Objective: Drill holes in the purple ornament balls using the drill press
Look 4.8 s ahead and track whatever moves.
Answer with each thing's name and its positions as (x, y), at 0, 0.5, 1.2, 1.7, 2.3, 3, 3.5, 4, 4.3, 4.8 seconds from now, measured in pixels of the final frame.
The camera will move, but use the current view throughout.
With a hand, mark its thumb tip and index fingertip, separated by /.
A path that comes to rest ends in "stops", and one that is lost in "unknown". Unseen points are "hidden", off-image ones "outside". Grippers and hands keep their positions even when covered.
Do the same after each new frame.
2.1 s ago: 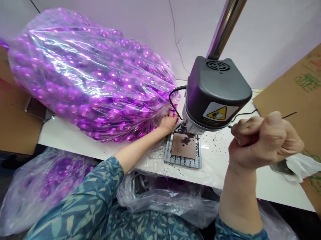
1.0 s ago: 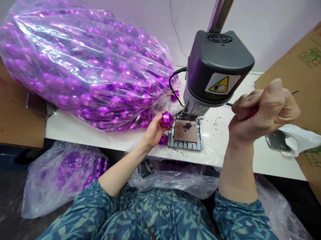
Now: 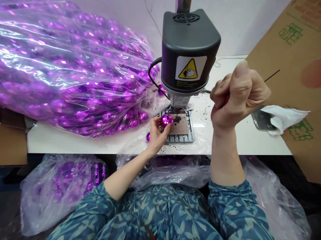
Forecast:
drill press feed lever with red knob: (212, 93) (212, 94) (212, 94) (209, 96) (207, 99) (211, 90) (209, 90) (211, 90) stops
purple ornament ball: (167, 121) (172, 122) (177, 122) (177, 122) (178, 122) (175, 156) hidden hidden hidden hidden
purple ornament ball: (149, 137) (149, 137) (149, 137) (149, 137) (149, 137) (149, 137) (153, 137) (169, 120) (174, 120) (177, 122)
left hand: (170, 123)/(162, 117) (175, 125)/(169, 115) (180, 127)/(176, 116) (180, 127)/(176, 116) (180, 128)/(176, 116) (182, 161)/(178, 149) (156, 140)/(153, 130) (170, 120)/(168, 112) (176, 124)/(172, 113) (179, 128)/(176, 116)
right hand: (257, 64)/(221, 97) (254, 68)/(220, 99) (243, 60)/(220, 100) (245, 83)/(213, 111) (218, 110)/(206, 122) (245, 38)/(216, 78) (260, 41)/(218, 80) (257, 39)/(214, 82) (243, 44)/(217, 84) (246, 43)/(217, 84)

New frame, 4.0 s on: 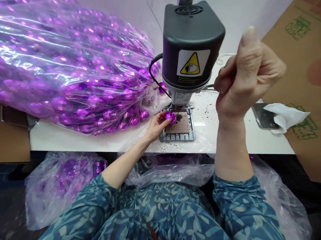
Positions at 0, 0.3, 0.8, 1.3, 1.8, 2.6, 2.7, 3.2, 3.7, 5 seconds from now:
drill press feed lever with red knob: (215, 87) (216, 86) (216, 87) (211, 91) (209, 96) (216, 85) stops
purple ornament ball: (171, 118) (175, 118) (178, 121) (178, 119) (178, 120) (171, 132) (169, 150) hidden hidden hidden
purple ornament ball: (144, 115) (144, 115) (144, 115) (144, 115) (144, 115) (144, 115) (144, 115) hidden hidden (157, 109)
left hand: (171, 119)/(169, 111) (177, 122)/(173, 111) (180, 126)/(177, 114) (182, 125)/(176, 114) (182, 125)/(176, 115) (178, 136)/(172, 128) (177, 158)/(171, 145) (144, 112)/(150, 109) (153, 110)/(149, 112) (159, 114)/(158, 105)
right hand: (267, 29)/(217, 78) (250, 36)/(220, 81) (253, 35)/(221, 81) (245, 66)/(217, 100) (232, 102)/(208, 115) (250, 30)/(219, 73) (250, 32)/(219, 74) (255, 33)/(220, 75) (256, 36)/(219, 78) (258, 43)/(221, 84)

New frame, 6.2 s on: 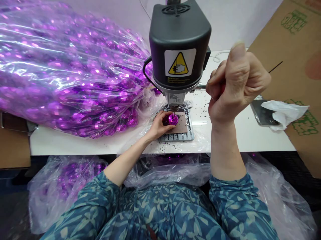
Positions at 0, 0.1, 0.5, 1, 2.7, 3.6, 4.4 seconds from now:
drill press feed lever with red knob: (207, 87) (207, 87) (204, 90) (202, 94) (206, 81) (206, 85) (204, 89)
right hand: (244, 44)/(213, 85) (246, 43)/(213, 86) (235, 64)/(211, 99) (222, 95)/(204, 113) (238, 24)/(209, 76) (239, 35)/(209, 77) (228, 70)/(208, 100)

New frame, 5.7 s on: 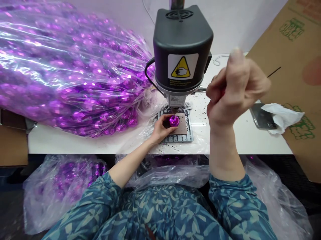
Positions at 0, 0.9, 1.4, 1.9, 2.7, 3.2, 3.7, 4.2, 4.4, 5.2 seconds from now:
drill press feed lever with red knob: (207, 90) (206, 80) (207, 78) (207, 81) (206, 87) (206, 88) (207, 90) (208, 90) (208, 90) (203, 96)
purple ornament ball: hidden hidden hidden hidden (162, 118) (161, 120) (165, 120) (172, 120) (175, 121) (175, 121)
right hand: (231, 56)/(210, 92) (233, 28)/(212, 73) (236, 36)/(214, 78) (239, 39)/(214, 79) (243, 41)/(210, 81) (242, 45)/(210, 83) (241, 45)/(210, 86) (249, 44)/(214, 90) (250, 48)/(216, 91) (224, 98)/(205, 114)

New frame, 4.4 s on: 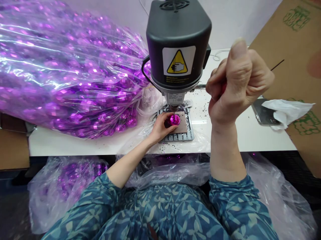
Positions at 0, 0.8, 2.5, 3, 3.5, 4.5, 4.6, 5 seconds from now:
drill press feed lever with red knob: (206, 86) (202, 93) (205, 82) (206, 84) (205, 84) (204, 87) stops
right hand: (252, 35)/(215, 87) (224, 94)/(204, 112) (242, 24)/(208, 70) (240, 30)/(207, 76) (242, 33)/(208, 78) (257, 31)/(211, 83) (252, 33)/(210, 82) (249, 39)/(210, 84)

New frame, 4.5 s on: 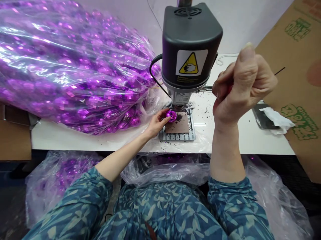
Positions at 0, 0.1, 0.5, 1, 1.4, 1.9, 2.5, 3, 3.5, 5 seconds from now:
drill press feed lever with red knob: (213, 88) (212, 88) (213, 88) (210, 90) (207, 94) (209, 90) (214, 77) (213, 74) (213, 76) (214, 79)
purple ornament ball: (172, 117) (172, 116) (177, 119) (177, 120) (177, 120) (178, 120) (174, 145) hidden hidden hidden
left hand: (171, 117)/(170, 109) (172, 117)/(171, 109) (180, 124)/(176, 113) (180, 126)/(176, 114) (180, 126)/(176, 115) (181, 126)/(176, 114) (177, 150)/(176, 139) (157, 111)/(160, 109) unknown
right hand: (266, 41)/(219, 85) (262, 42)/(218, 84) (259, 47)/(217, 86) (244, 64)/(216, 99) (230, 98)/(209, 112) (236, 68)/(213, 95) (240, 0)/(223, 44) outside/(222, 45) outside/(224, 45) outside/(225, 47)

